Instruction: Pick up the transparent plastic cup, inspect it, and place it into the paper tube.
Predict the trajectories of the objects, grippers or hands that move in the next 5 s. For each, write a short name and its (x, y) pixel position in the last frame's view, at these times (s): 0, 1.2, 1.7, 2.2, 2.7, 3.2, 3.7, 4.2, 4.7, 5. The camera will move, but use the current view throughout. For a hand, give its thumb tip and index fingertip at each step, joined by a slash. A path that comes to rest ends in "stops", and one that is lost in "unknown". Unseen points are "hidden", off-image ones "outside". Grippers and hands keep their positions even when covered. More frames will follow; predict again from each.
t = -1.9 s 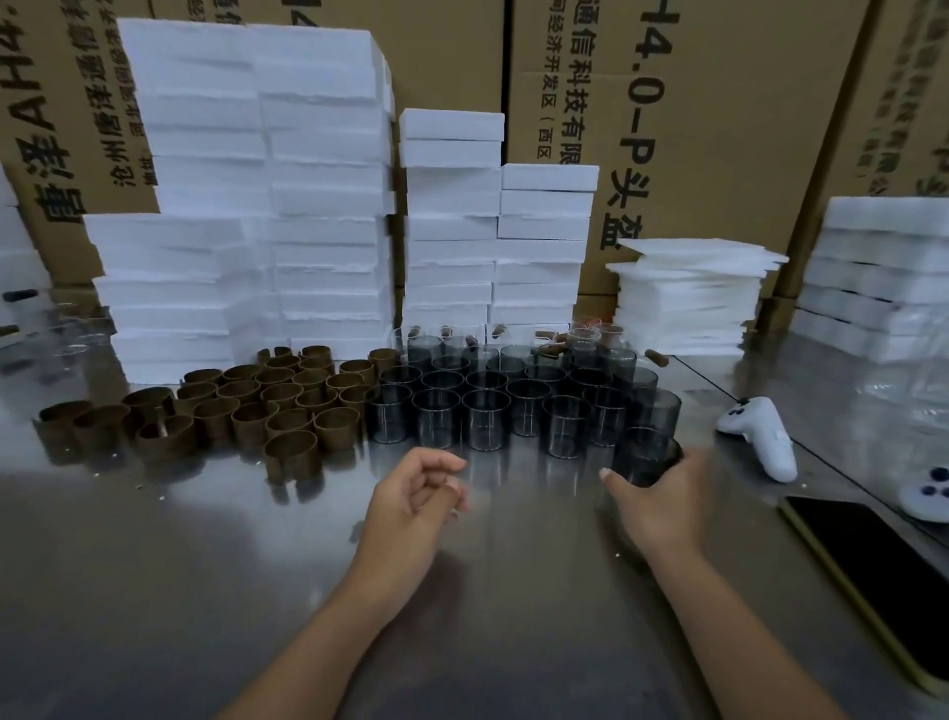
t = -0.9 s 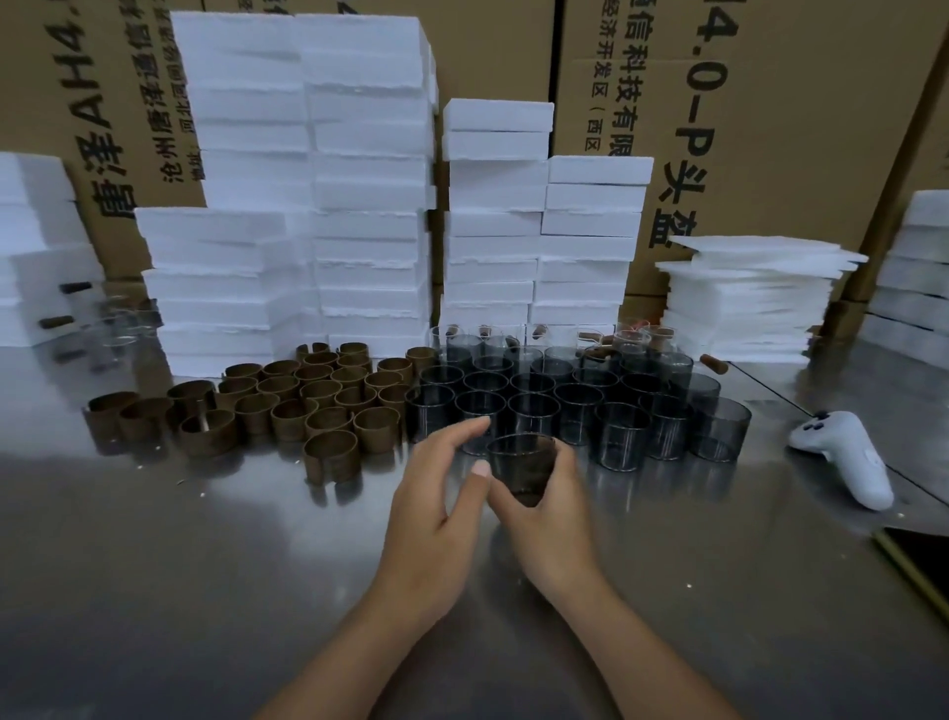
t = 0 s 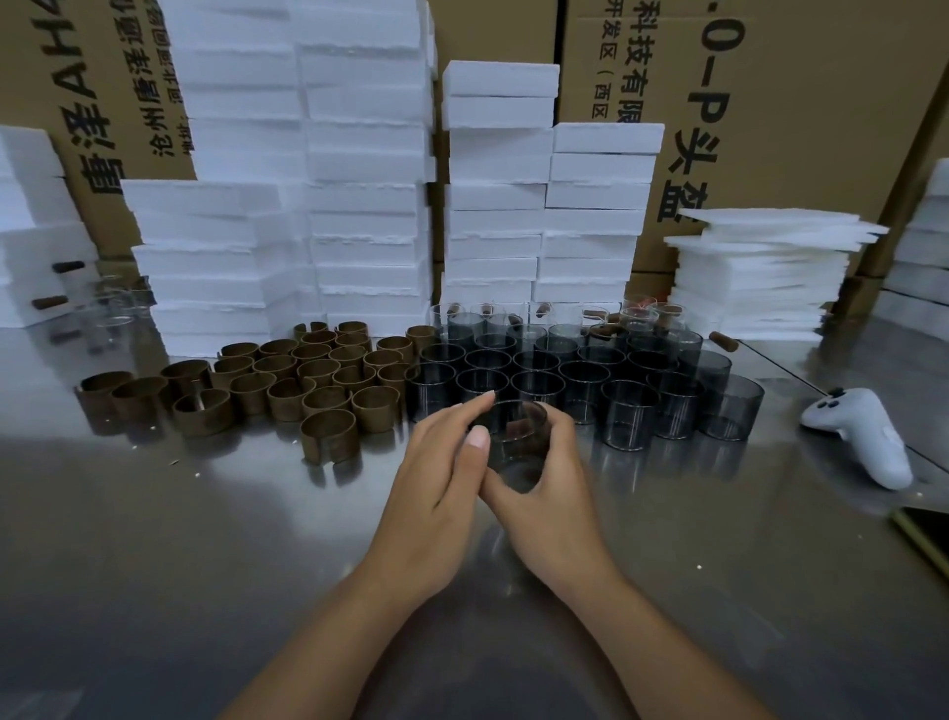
smoky ribbed transparent cup: (515, 435) (543, 433) (531, 429) (515, 437) (542, 437) (515, 440) (469, 423) (500, 438) (498, 433) (494, 439)
left hand: (479, 430)/(500, 390) (523, 453)/(550, 419) (513, 446)/(513, 381) (526, 451)/(540, 400) (511, 451)/(534, 418) (525, 461)/(483, 381) (499, 449)/(475, 393) (524, 475)/(500, 406) (518, 470)/(500, 406) (507, 481)/(499, 415)
right hand: (458, 459)/(504, 409) (491, 446)/(553, 395) (479, 450)/(536, 389) (454, 472)/(502, 397) (489, 450)/(539, 406) (468, 462)/(513, 405) (481, 490)/(505, 409) (525, 421)/(497, 427) (528, 410)/(459, 430) (524, 423)/(458, 464)

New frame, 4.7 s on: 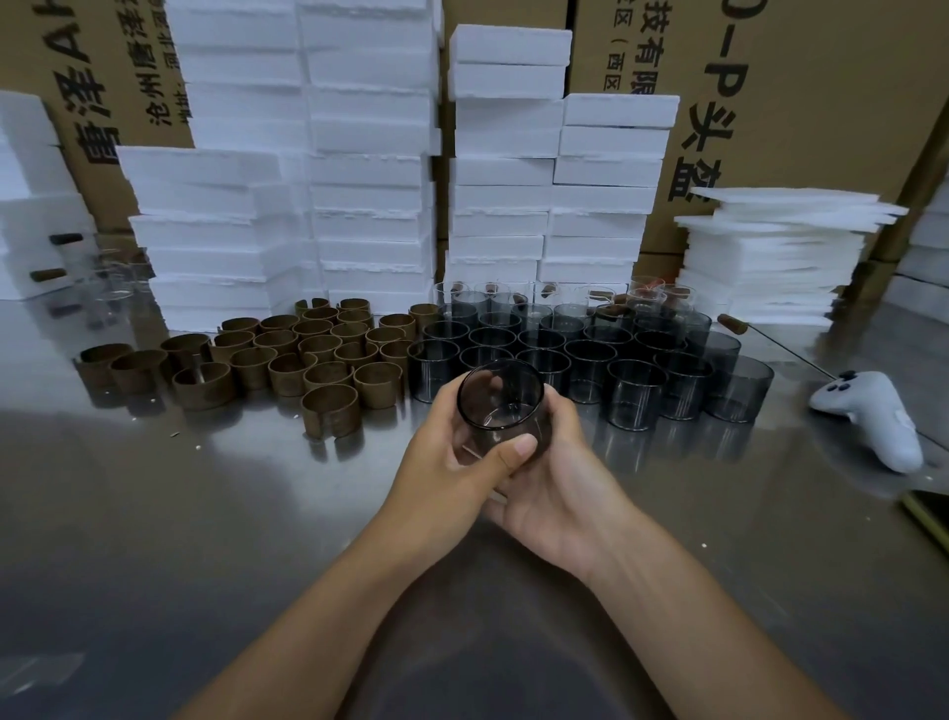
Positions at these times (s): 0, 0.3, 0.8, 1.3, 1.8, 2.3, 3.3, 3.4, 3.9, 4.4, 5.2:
smoky ribbed transparent cup: (503, 408) (498, 415) (505, 415) (505, 410) (497, 411) (481, 406) (489, 402) (487, 399) (489, 392) (488, 409) (473, 393)
left hand: (522, 446)/(506, 381) (512, 457)/(504, 391) (527, 457)/(513, 390) (522, 436)/(512, 384) (519, 449)/(501, 375) (485, 392)/(515, 398) (477, 385)/(499, 390) (468, 382)/(502, 385) (461, 372)/(511, 388) (484, 396)/(503, 396) (448, 374)/(492, 379)
right hand: (533, 386)/(462, 406) (529, 399)/(461, 440) (535, 404)/(504, 406) (535, 380)/(470, 394) (536, 394)/(486, 404) (500, 378)/(471, 382) (499, 392)/(490, 382) (509, 387)/(489, 377) (526, 374)/(469, 396) (484, 393)/(497, 380) (504, 378)/(464, 382)

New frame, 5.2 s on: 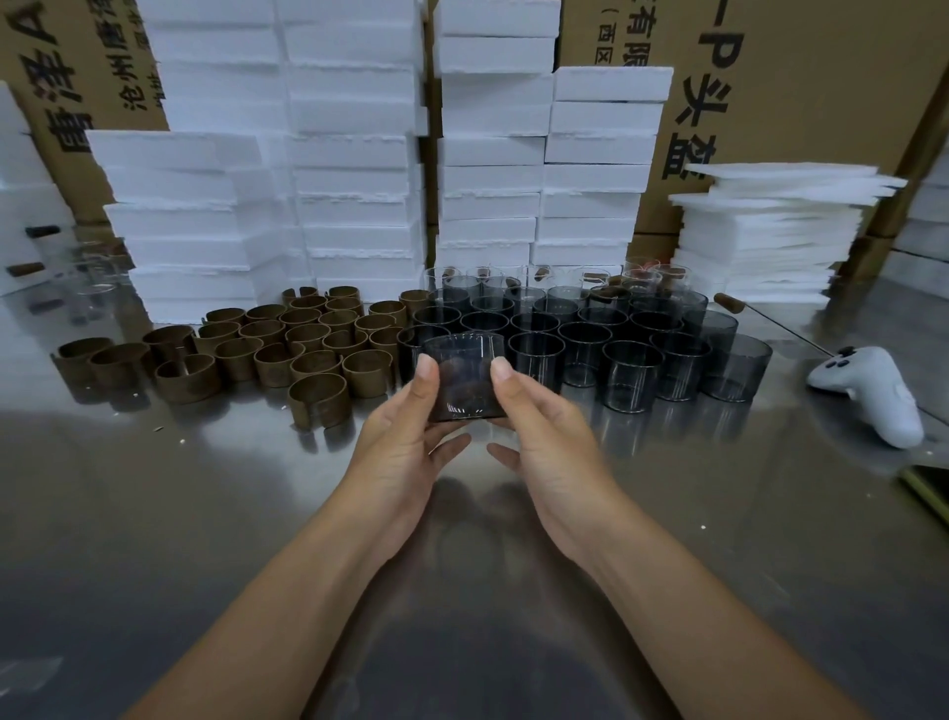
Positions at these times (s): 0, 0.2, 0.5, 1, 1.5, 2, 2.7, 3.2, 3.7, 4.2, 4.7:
smoky ribbed transparent cup: (463, 377) (479, 381) (482, 388) (479, 375) (490, 391) (482, 381) (469, 378) (497, 371) (498, 375) (492, 382) (482, 384)
brown paper tube sleeve: (319, 401) (319, 401) (319, 401) (319, 401) (319, 401) (319, 401) (319, 401) (319, 401) (322, 397) (416, 353) (459, 366)
left hand: (435, 358)/(483, 363) (447, 367)/(472, 368) (466, 380)/(487, 375) (446, 366)/(493, 371) (480, 385)/(486, 374) (456, 370)/(494, 374) (464, 373)/(480, 394) (437, 356)/(472, 389) (348, 401)/(313, 376) (425, 355)/(414, 369) (501, 405)/(445, 296)
right hand: (494, 361)/(454, 367) (486, 367)/(493, 355) (468, 379)/(467, 367) (514, 357)/(478, 356) (485, 374)/(503, 339) (506, 360)/(500, 326) (467, 391)/(486, 374) (500, 368)/(489, 374) (504, 371)/(497, 376) (501, 370)/(500, 369) (494, 366)/(481, 369)

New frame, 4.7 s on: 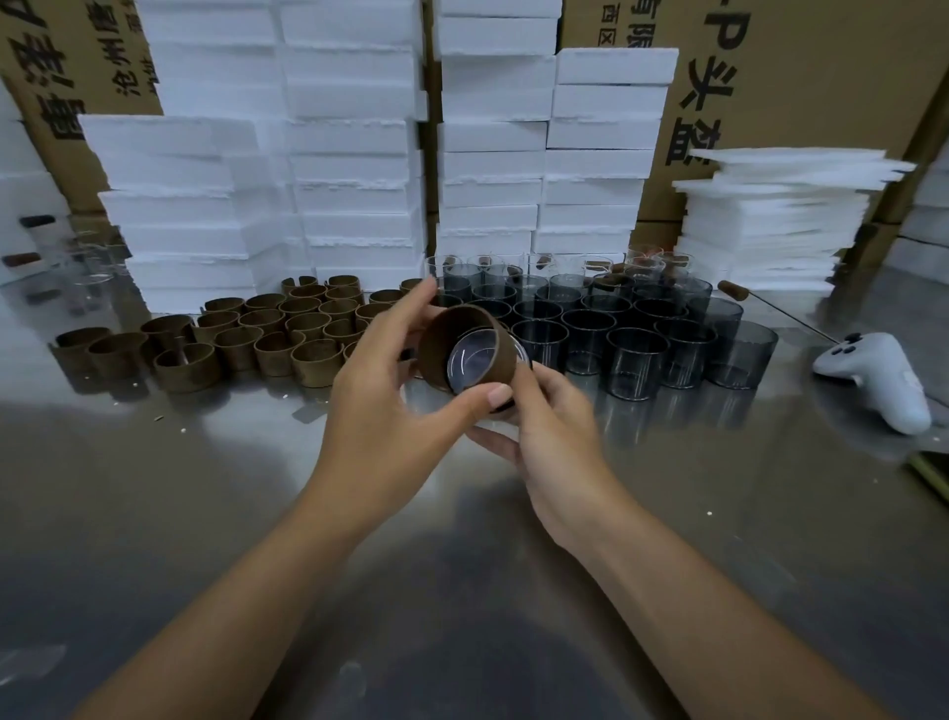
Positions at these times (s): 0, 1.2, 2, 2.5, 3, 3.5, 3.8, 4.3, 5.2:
smoky ribbed transparent cup: (486, 371) (480, 399) (489, 389) (482, 389) (482, 381) (482, 373) (483, 375) (486, 379) (485, 369)
brown paper tube sleeve: (466, 349) (486, 363) (493, 362) (485, 372) (482, 373) (482, 375) (481, 380) (483, 385) (486, 363)
left hand: (506, 391)/(450, 279) (465, 350)/(454, 295) (466, 365)/(480, 334) (452, 360)/(475, 354) (463, 356)/(494, 363) (439, 364)/(490, 357) (444, 356)/(496, 356) (449, 359)/(496, 361) (443, 355)/(480, 361)
right hand: (498, 353)/(485, 356) (483, 362)/(483, 351) (495, 363)/(485, 343) (492, 367)/(482, 359) (519, 334)/(471, 364) (519, 338)/(474, 348) (519, 334)/(467, 354) (514, 348)/(473, 361) (475, 371)/(494, 331)

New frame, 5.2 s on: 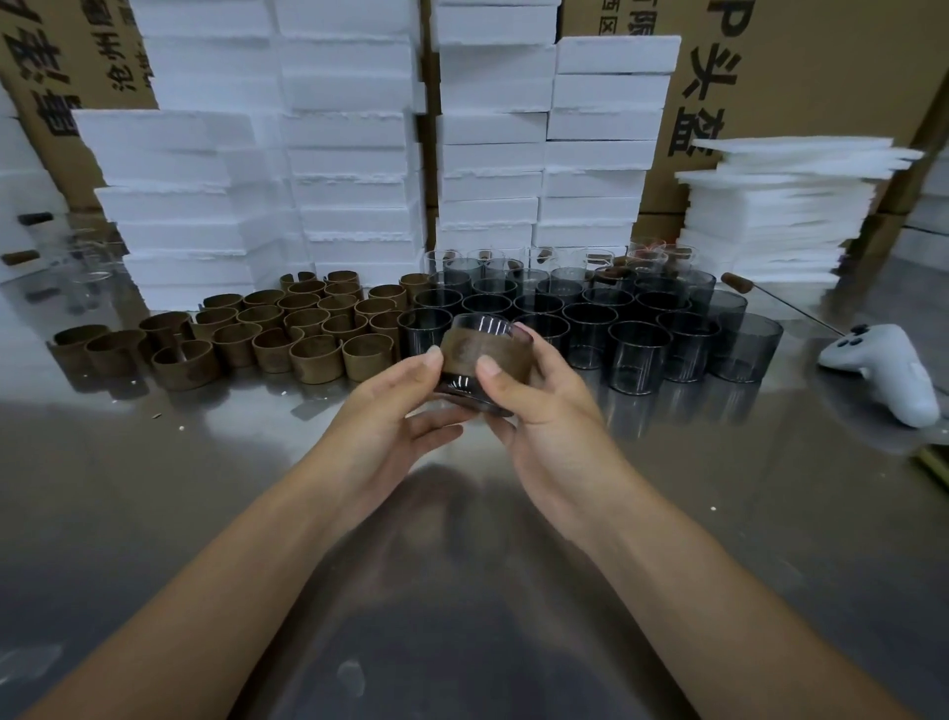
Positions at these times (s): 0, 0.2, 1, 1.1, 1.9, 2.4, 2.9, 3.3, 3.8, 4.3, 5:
smoky ribbed transparent cup: (483, 364) (482, 367) (655, 384) (673, 391) (686, 385) (695, 381) stops
brown paper tube sleeve: (485, 358) (482, 364) (656, 396) (674, 404) (686, 398) (694, 394) stops
smoky ribbed transparent cup: (638, 356) (638, 356) (638, 356) (638, 356) (638, 356) (565, 397) (538, 360) (527, 369) (515, 369) (508, 375) (521, 374)
left hand: (441, 350)/(479, 355) (451, 359)/(468, 344) (420, 377)/(425, 354) (421, 378)/(424, 354) (430, 378)/(443, 362) (424, 372)/(437, 357) (464, 355)/(468, 324) (499, 371)/(505, 323) (480, 367)/(487, 322) (497, 372)/(502, 328) (522, 384)/(541, 353)
right hand: (474, 365)/(494, 325) (460, 375)/(499, 324) (609, 387)/(661, 366) (625, 383)/(690, 360) (599, 369)/(634, 328) (507, 412)/(549, 383) (500, 359)/(526, 338) (478, 376)/(505, 344) (465, 394)/(502, 343) (454, 417)/(481, 349) (476, 406)/(501, 355)

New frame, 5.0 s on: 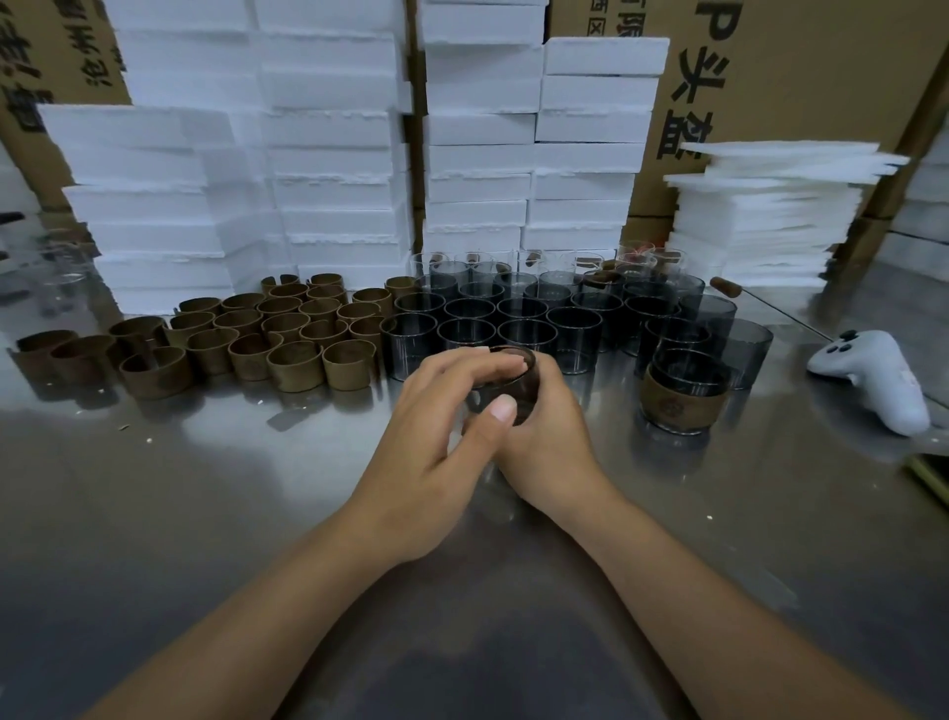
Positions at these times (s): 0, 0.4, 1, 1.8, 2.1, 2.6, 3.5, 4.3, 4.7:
smoky ribbed transparent cup: (504, 386) (521, 381) (500, 385) (515, 382) (515, 380) (477, 387) (463, 375) (458, 356) (464, 357)
left hand: (505, 396)/(526, 362) (487, 399)/(512, 368) (463, 380)/(480, 339) (499, 400)/(524, 369) (481, 393)/(492, 348) (494, 420)/(483, 361) (491, 411)/(468, 346) (475, 397)/(460, 323) (484, 404)/(465, 321)
right hand: (460, 416)/(485, 364) (469, 405)/(508, 353) (447, 415)/(478, 363) (455, 404)/(497, 363) (457, 402)/(506, 354) (426, 431)/(473, 338) (498, 345)/(464, 359) (504, 331)/(435, 374) (504, 342)/(470, 361)

